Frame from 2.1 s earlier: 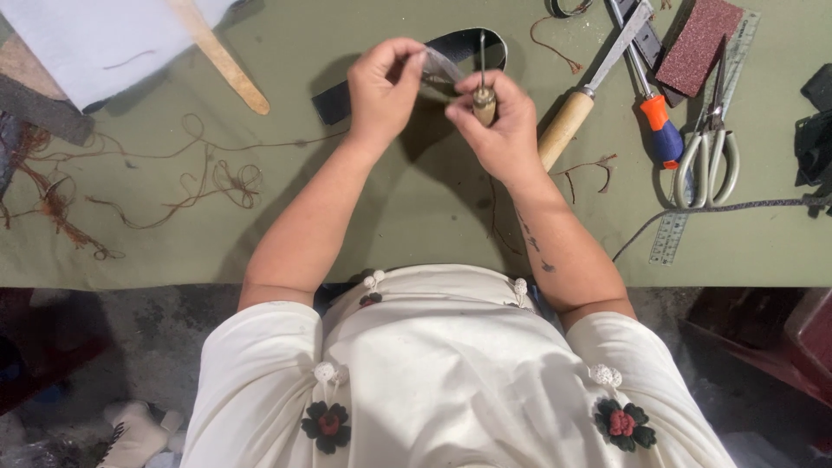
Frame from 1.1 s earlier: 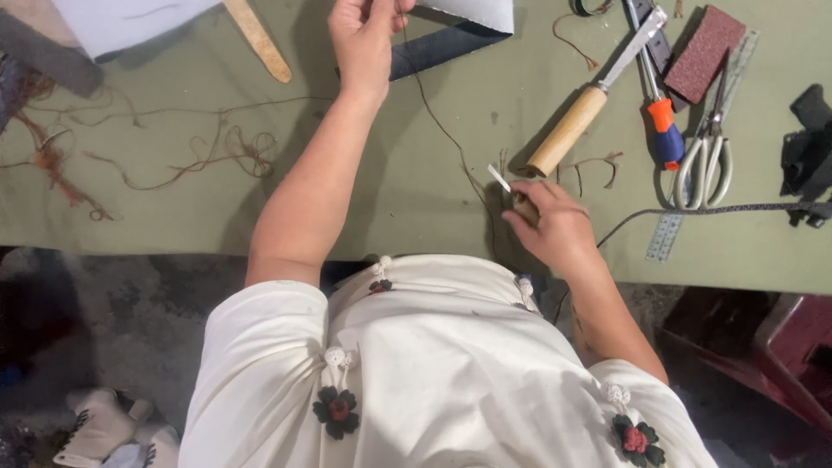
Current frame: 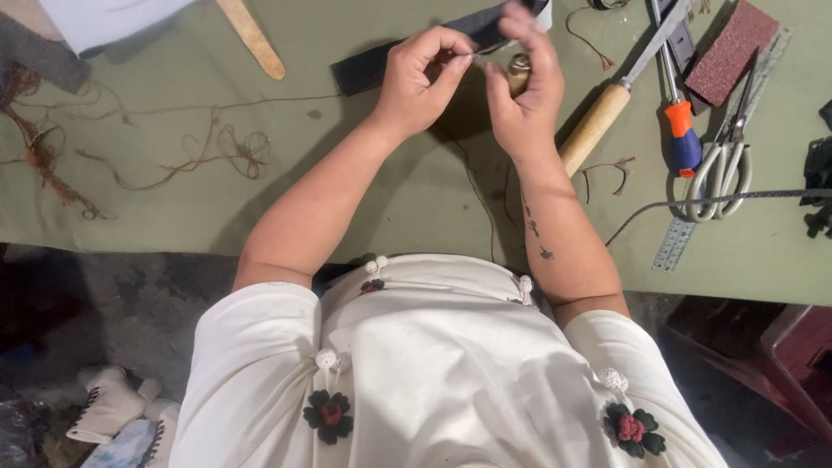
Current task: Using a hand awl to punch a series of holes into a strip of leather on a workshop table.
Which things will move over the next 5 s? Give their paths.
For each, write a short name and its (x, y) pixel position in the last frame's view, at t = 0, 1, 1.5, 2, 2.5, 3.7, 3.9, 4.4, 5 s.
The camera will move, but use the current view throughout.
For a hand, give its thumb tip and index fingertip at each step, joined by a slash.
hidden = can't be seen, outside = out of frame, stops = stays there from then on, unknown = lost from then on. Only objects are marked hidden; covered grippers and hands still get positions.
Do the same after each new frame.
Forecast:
black and gray leather strip: (501, 21) (484, 28) (491, 28) (493, 26) (491, 26) (493, 23) (497, 22) (503, 18) (507, 17)
wooden-handled awl: (519, 68) (585, 85) (605, 81) (607, 78) (606, 80) (583, 75) (548, 88) (518, 92) (514, 90)
long brown thread: (449, 138) (426, 11) (390, 2) outside outside (377, 22) (345, 13) (343, 14) (337, 15)
left hand: (465, 55)/(466, 64) outside unknown
right hand: (496, 64)/(504, 25) (553, 78)/(557, 76) (577, 74)/(580, 70) (578, 72)/(581, 71) (579, 73)/(581, 72) (554, 59)/(559, 55) (522, 76)/(521, 70) (492, 83)/(489, 72) (485, 80)/(484, 70)

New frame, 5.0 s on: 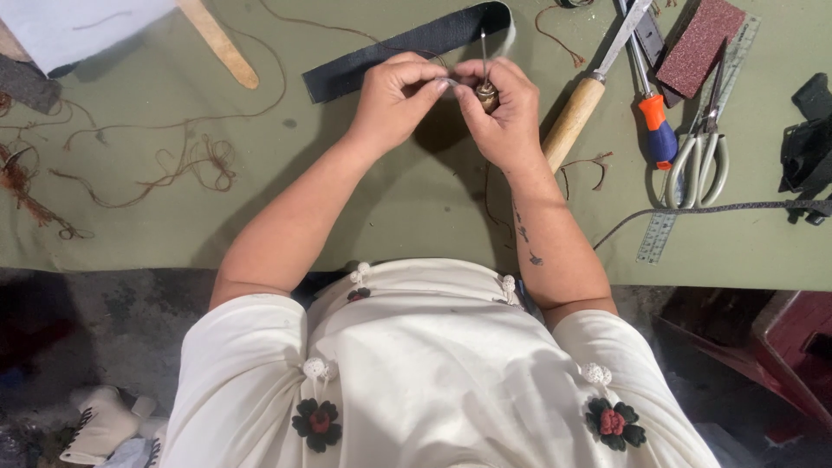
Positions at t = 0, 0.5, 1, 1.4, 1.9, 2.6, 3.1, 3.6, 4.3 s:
black and gray leather strip: (474, 21) (488, 17) (490, 20) (495, 19) (497, 19) (495, 19) (492, 18) (494, 18) (501, 18)
wooden-handled awl: (486, 92) (446, 107) (437, 106) (440, 105) stops
left hand: (445, 83)/(451, 79) (401, 46)/(408, 28) (407, 51)/(409, 45) (408, 51)/(407, 53) (411, 53)/(408, 60) (415, 60)/(419, 42) (413, 56)/(416, 44) (414, 58)/(419, 51) (420, 61)/(423, 66)
right hand: (456, 84)/(455, 74) (433, 115)/(435, 67) (428, 117)/(429, 69) (433, 115)/(434, 68) (434, 116)/(432, 70) (435, 117)/(441, 59) (436, 118)/(432, 67) (434, 119)/(432, 70) (435, 118)/(454, 54)

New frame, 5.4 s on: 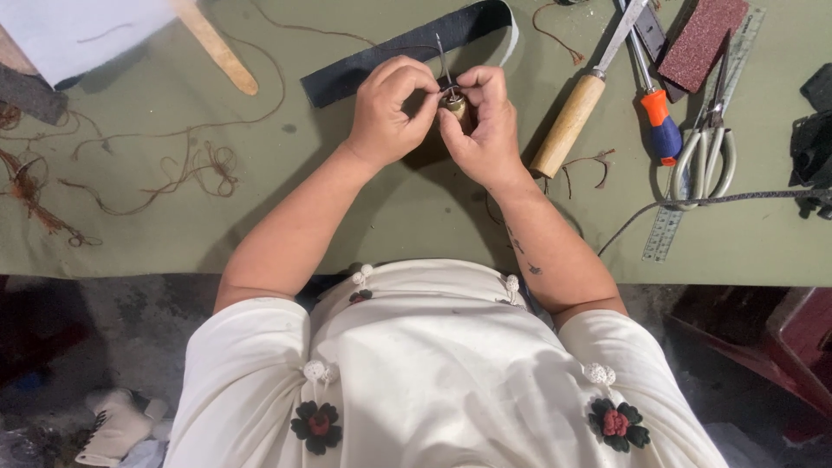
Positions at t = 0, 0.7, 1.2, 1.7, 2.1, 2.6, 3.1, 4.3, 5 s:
black and gray leather strip: (484, 18) (485, 18) (487, 20) (488, 16) (491, 14) (492, 14) (489, 13) (500, 15) (490, 17)
left hand: (431, 87)/(432, 93) (412, 62)/(415, 75) (407, 58)/(416, 54) (441, 13)/(436, 21) (440, 4)/(420, 25) (461, 70)/(454, 62) (458, 71)/(448, 66) (446, 61)/(449, 58) (428, 55)/(429, 53)
right hand: (445, 110)/(463, 89) (434, 109)/(447, 74) (445, 107)/(446, 70) (441, 109)/(445, 72) (445, 106)/(448, 68) (456, 99)/(487, 36) (449, 103)/(487, 38) (446, 105)/(475, 44) (437, 112)/(462, 51)

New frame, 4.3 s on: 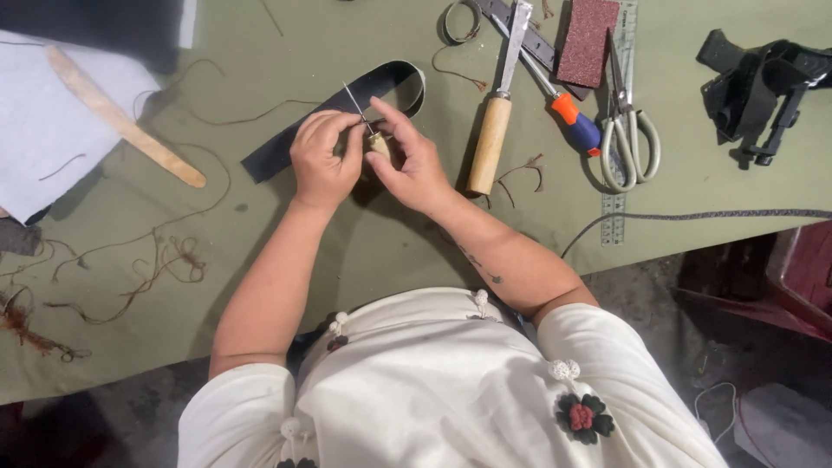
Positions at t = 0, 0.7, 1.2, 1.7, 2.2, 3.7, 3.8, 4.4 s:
black and gray leather strip: (393, 74) (385, 78) (372, 85) (370, 84) (378, 80) stops
wooden-handled awl: (376, 140) (364, 146) (364, 153) (365, 153) (367, 152) (375, 161) stops
left hand: (358, 123)/(359, 120) (338, 123)/(339, 120) (314, 119)/(320, 121) (311, 113)/(317, 120) (313, 111)/(318, 122) (329, 115)/(331, 124) (329, 115)/(330, 126) (324, 120)/(328, 122)
right hand: (372, 157)/(377, 103) (368, 164)/(371, 110) (364, 170)/(365, 118) (363, 167)/(354, 134) (368, 171)/(359, 138) (362, 170)/(366, 158) stops

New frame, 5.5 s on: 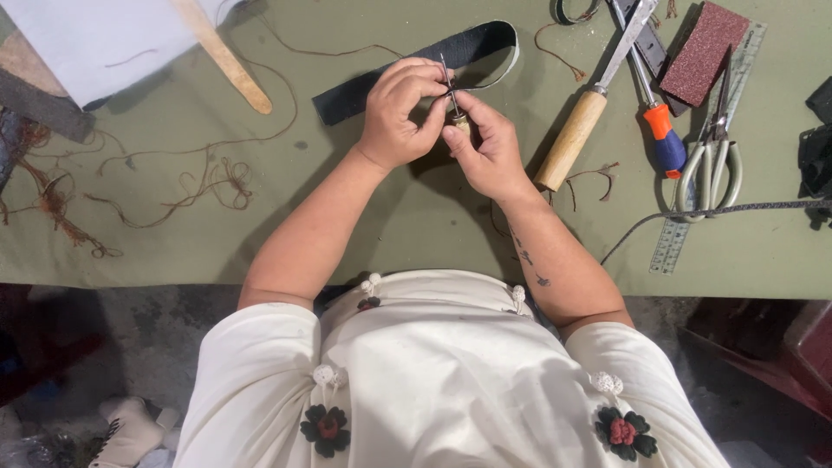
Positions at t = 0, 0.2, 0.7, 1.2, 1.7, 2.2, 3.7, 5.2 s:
wooden-handled awl: (459, 121) (460, 119) (456, 123) (455, 125) (451, 127) (447, 134) (449, 122) (448, 123)
left hand: (444, 92)/(442, 94) (445, 92)/(442, 91) (434, 99)/(435, 88) (426, 95)/(450, 72) (429, 91)/(456, 99) (443, 93)/(441, 103) (423, 71)/(424, 78) (421, 61)/(425, 69)
right hand: (447, 129)/(451, 93) (447, 128)/(454, 96) (447, 127)/(445, 105) (444, 132)/(467, 102) (438, 138)/(447, 102) (436, 149)/(440, 109) (434, 132)/(473, 75) (435, 131)/(440, 93)

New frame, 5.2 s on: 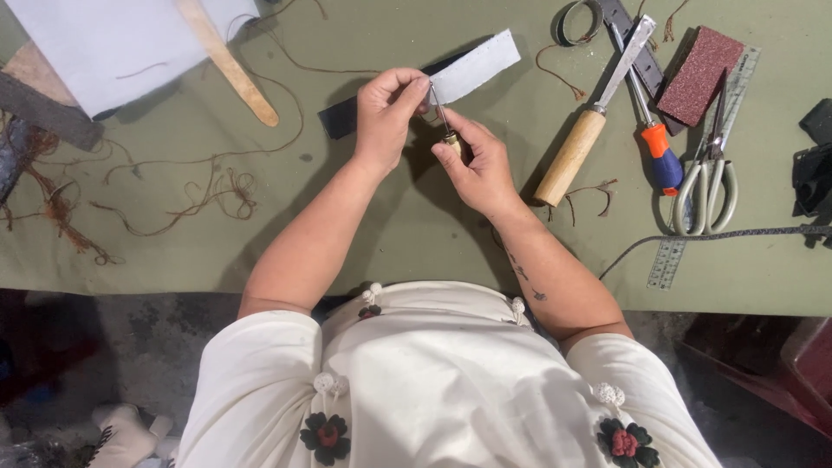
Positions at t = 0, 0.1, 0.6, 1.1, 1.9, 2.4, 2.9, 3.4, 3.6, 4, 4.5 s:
left hand: (425, 79)/(429, 87) (423, 81)/(425, 92) (422, 85)/(424, 94) (429, 85)/(431, 97) (420, 86)/(425, 89) (427, 96)/(427, 98) (418, 84)/(423, 91) (427, 89)/(431, 91) (429, 89)/(429, 94) (432, 92)/(442, 94) (422, 90)/(425, 96)

